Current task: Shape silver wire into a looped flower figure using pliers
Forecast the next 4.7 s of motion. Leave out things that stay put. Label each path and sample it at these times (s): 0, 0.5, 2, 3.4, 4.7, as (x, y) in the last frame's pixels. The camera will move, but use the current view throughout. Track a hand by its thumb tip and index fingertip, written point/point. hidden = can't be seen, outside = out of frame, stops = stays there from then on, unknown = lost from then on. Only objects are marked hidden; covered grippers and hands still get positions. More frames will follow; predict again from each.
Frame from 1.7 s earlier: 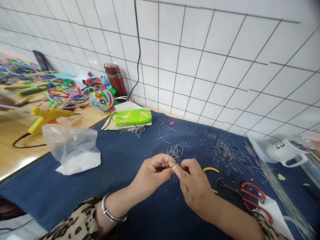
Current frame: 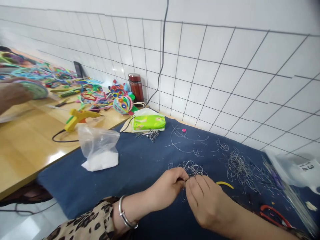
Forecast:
looped silver wire figure: (189, 171) (185, 181) (190, 169) (199, 189) (202, 189)
left hand: (183, 183)/(188, 186) (187, 183)/(186, 184) (192, 185)/(190, 176) (192, 184)/(193, 185) (192, 185)/(195, 184)
right hand: (192, 196)/(185, 185) (192, 188)/(189, 184) (197, 178)/(196, 178) (207, 188)/(209, 191) (207, 182)/(205, 181)

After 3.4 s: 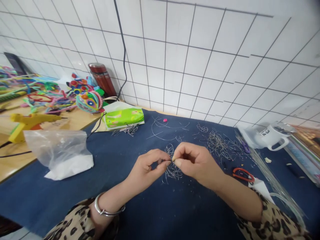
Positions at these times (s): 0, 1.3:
right hand: (177, 160)/(178, 162) (178, 156)/(177, 155)

